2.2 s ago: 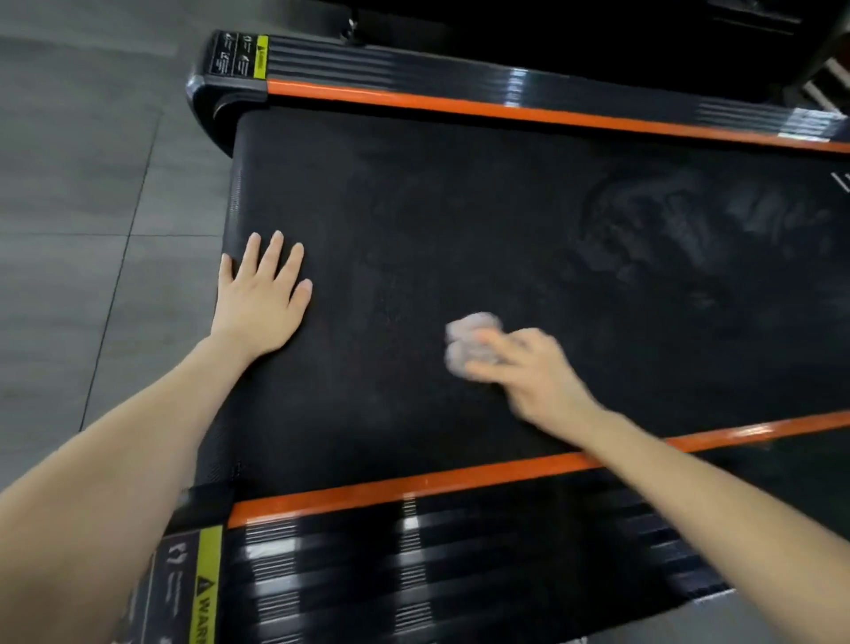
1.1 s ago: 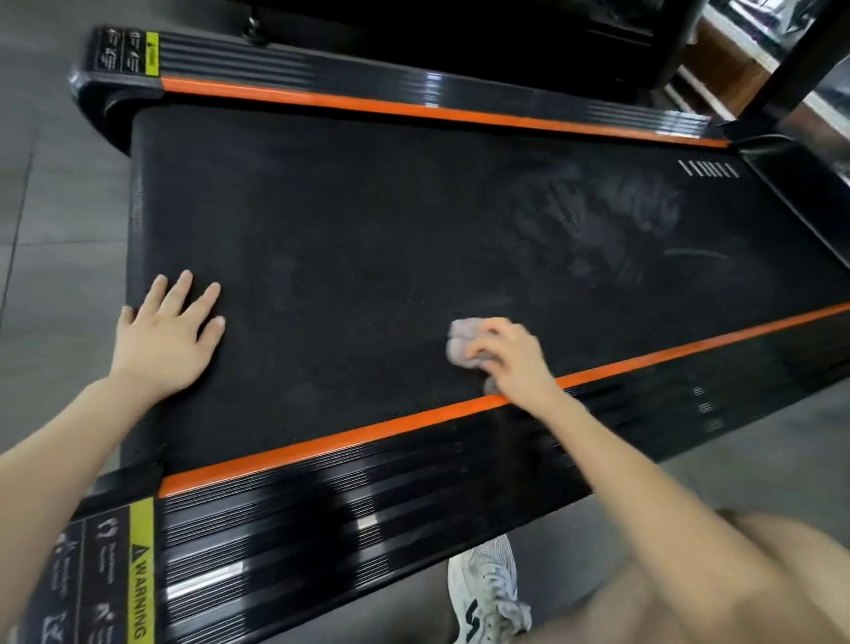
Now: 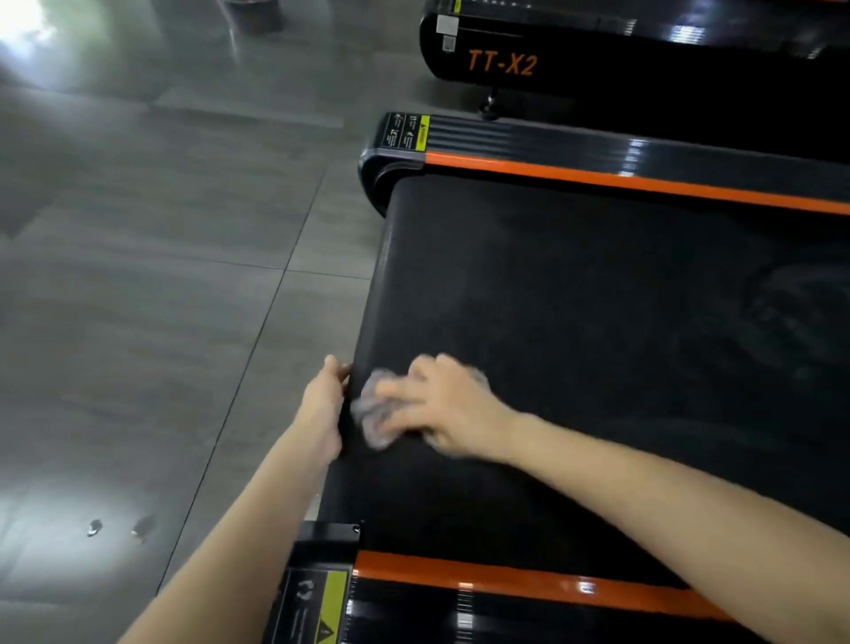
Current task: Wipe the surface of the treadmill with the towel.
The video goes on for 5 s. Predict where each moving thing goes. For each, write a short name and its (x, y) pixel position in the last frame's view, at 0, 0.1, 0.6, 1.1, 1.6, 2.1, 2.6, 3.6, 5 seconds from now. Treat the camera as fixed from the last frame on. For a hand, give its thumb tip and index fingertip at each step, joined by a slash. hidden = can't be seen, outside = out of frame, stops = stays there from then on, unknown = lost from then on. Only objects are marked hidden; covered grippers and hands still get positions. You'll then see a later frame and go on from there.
grey-pink towel: (396, 405) (432, 300) (417, 336) (434, 291) (441, 271) (438, 217) (456, 192) (705, 361) (537, 317)
left hand: (338, 355)/(368, 368) (337, 357)/(379, 365) (320, 353)/(360, 366) (371, 306)/(362, 292) (393, 298)/(370, 277) (394, 298)/(372, 276) (391, 296)/(372, 277) (384, 299)/(377, 290) (465, 352)/(447, 365)
right hand: (421, 413)/(382, 423) (440, 304)/(408, 302) (425, 353)/(397, 355) (431, 306)/(413, 293) (431, 286)/(423, 277) (428, 221)/(418, 216) (443, 190)/(438, 190) (692, 366)/(675, 351) (534, 336)/(519, 331)

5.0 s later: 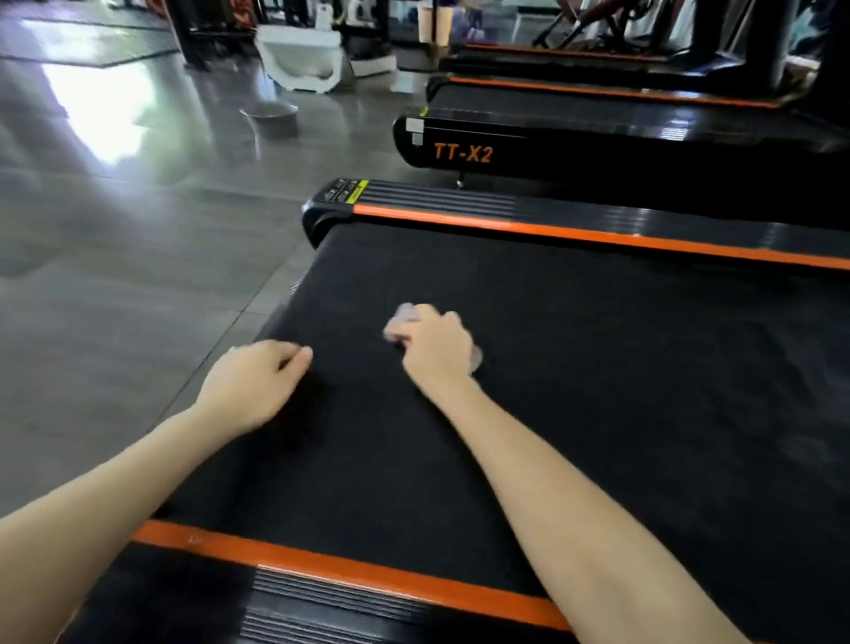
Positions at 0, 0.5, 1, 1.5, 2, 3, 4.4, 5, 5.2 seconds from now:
grey-pink towel: (414, 329) (462, 448) (502, 407) (518, 406) (297, 397) (731, 395) (461, 305) (219, 407) (160, 381)
left hand: (308, 341)/(305, 361) (261, 295)/(261, 325) (331, 308)/(338, 316) (361, 319)/(370, 314) (291, 311)/(302, 306) (340, 377)/(353, 352) (247, 360)/(257, 335) (147, 379)/(188, 355) (68, 369)/(72, 340)
right hand: (408, 346)/(401, 345) (466, 394)/(465, 350) (496, 420)/(501, 371) (492, 427)/(507, 373) (305, 436)/(272, 411) (704, 411)/(693, 381) (465, 308)/(451, 285) (235, 435)/(184, 426) (173, 389)/(129, 357)

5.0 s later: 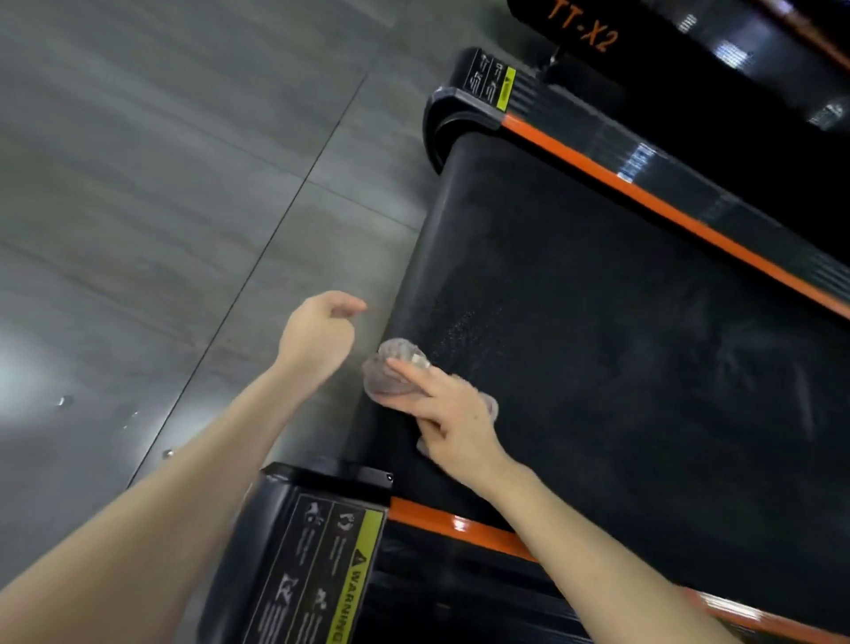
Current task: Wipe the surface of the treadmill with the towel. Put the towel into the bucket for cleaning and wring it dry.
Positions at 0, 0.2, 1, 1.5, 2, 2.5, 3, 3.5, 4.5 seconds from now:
grey-pink towel: (409, 380) (421, 389) hidden hidden outside outside outside outside outside
left hand: (331, 331)/(363, 306) (299, 340)/(321, 320) unknown
right hand: (427, 411)/(379, 393) (424, 393)/(386, 354) unknown

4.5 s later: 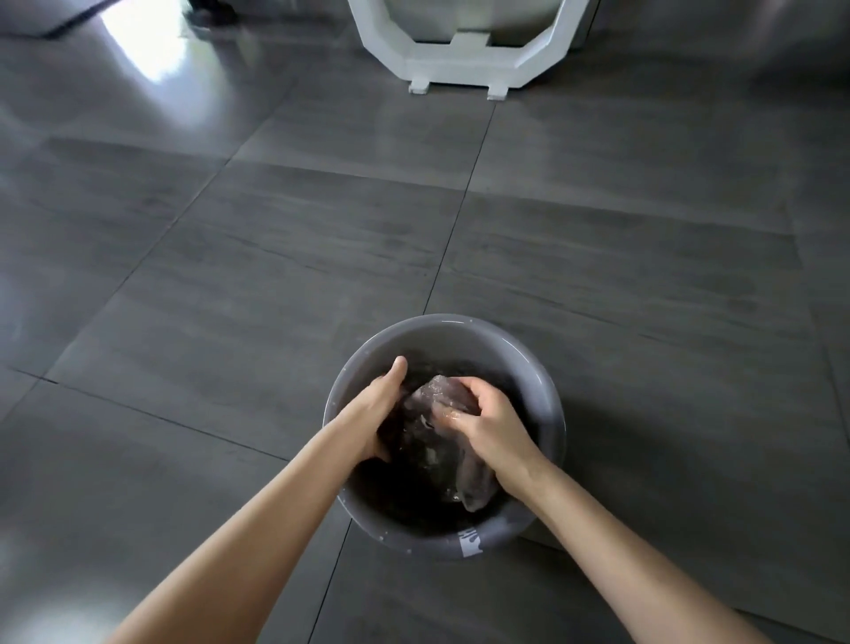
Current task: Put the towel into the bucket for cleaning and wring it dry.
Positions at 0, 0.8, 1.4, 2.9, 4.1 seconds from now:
grey-pink towel: (445, 428) (438, 425) (445, 433) (421, 445) (422, 445)
left hand: (410, 357)/(418, 382) (420, 383)/(413, 395) (408, 382)/(413, 402) (386, 390)/(387, 406) (408, 397)/(403, 392)
right hand: (427, 407)/(432, 385) (451, 412)/(474, 410) (440, 414)/(435, 400) (459, 438)/(454, 405) (443, 411)/(465, 396)

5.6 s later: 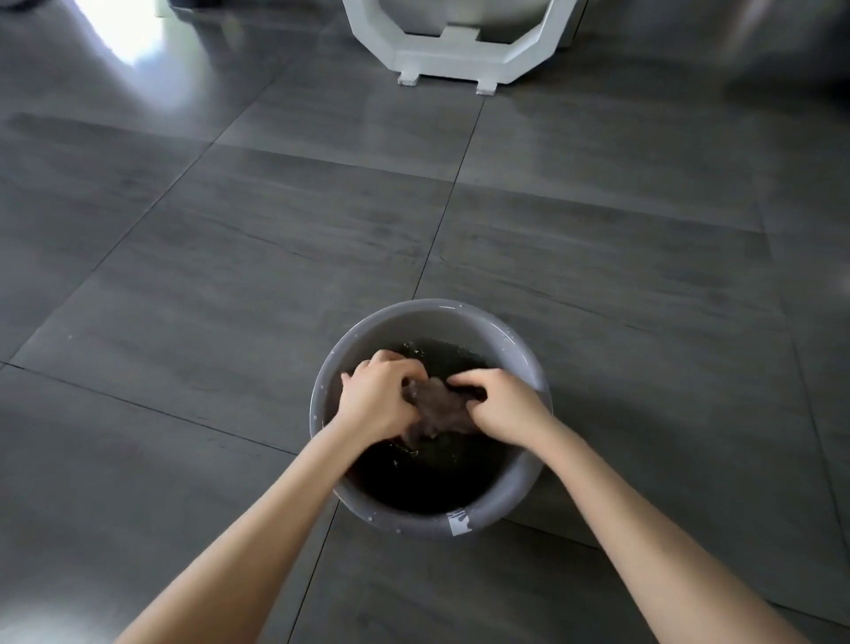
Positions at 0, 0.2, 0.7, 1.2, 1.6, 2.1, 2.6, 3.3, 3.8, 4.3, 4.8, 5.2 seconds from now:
grey-pink towel: (437, 408) (438, 385) (411, 376) (419, 392) (425, 405) (419, 410) (423, 386) (413, 384) (417, 394) (407, 380) (411, 380) (412, 395)
left hand: (419, 404)/(431, 392) (424, 388)/(432, 361) (365, 377)/(362, 358) (373, 378)/(377, 353) (438, 351)/(420, 342) (408, 352)/(401, 358) (423, 331)/(434, 360) (415, 371)/(394, 380) (406, 346)/(403, 324) (418, 340)/(431, 366) (405, 341)/(411, 374) (387, 333)/(411, 337)
right hand: (469, 401)/(442, 371) (442, 438)/(441, 341) (438, 392)/(442, 331) (463, 333)/(427, 351) (449, 350)/(417, 354) (446, 366)/(410, 379) (445, 344)/(407, 366) (445, 358)/(421, 385) (459, 345)/(398, 352) (435, 350)/(400, 375) (433, 357)/(400, 374) (431, 348)/(398, 362)

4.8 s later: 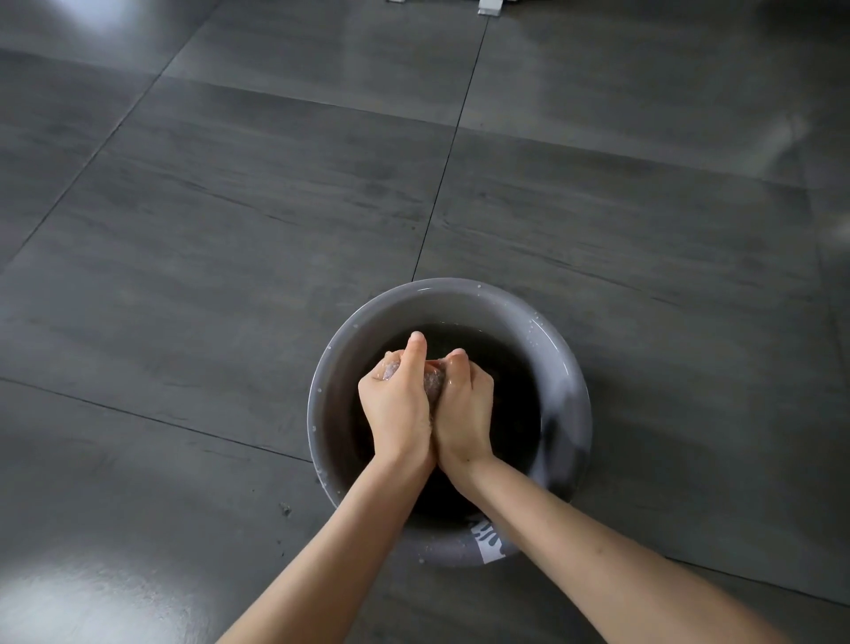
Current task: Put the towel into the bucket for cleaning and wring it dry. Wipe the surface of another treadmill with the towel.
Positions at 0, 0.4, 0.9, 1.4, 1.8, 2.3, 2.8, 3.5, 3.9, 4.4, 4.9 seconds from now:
grey-pink towel: (428, 382) (430, 402) (441, 358) (437, 394) (515, 284) hidden hidden hidden hidden hidden hidden
left hand: (419, 337)/(427, 377) (399, 333)/(427, 333) (412, 309)/(428, 340) (437, 326)/(406, 350) (443, 246)/(466, 241) unknown
right hand: (450, 352)/(414, 377) (451, 345)/(409, 358) (466, 331)/(432, 355) (468, 345)/(444, 366) (600, 273)/(607, 244) unknown

